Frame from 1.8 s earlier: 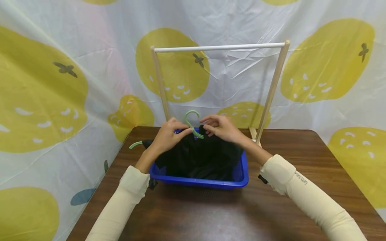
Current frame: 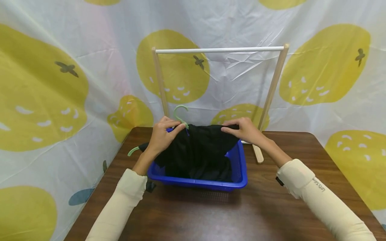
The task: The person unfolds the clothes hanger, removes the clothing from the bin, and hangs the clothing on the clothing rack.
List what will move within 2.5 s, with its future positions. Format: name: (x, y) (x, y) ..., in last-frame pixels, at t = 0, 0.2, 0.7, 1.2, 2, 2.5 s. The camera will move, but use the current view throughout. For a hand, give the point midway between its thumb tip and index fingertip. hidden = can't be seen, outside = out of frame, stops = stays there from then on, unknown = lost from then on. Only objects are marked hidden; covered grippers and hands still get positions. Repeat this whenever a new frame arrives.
green folding clothes hanger: (185, 125) (188, 125) (195, 124) (203, 122) (207, 116) (205, 97)
black T-shirt: (194, 153) (195, 153) (196, 153) (196, 152) (199, 148) (201, 139)
left hand: (187, 126) (190, 126) (196, 124) (181, 127) (183, 129) (181, 113)
right hand: (222, 128) (218, 129) (207, 130) (215, 127) (221, 121) (234, 114)

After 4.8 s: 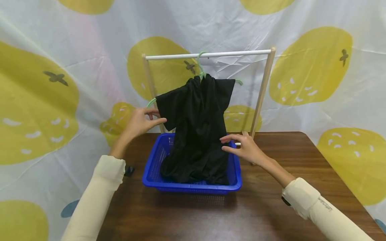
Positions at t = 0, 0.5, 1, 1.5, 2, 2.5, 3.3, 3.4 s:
black T-shirt: (198, 129) (198, 129) (198, 129) (199, 128) (202, 127) (203, 126) (203, 114) (203, 111)
left hand: (167, 119) (164, 139) (160, 153) stops
right hand: (222, 144) (208, 149) (193, 161) (195, 170) (205, 174) (202, 160) (200, 128) (200, 125)

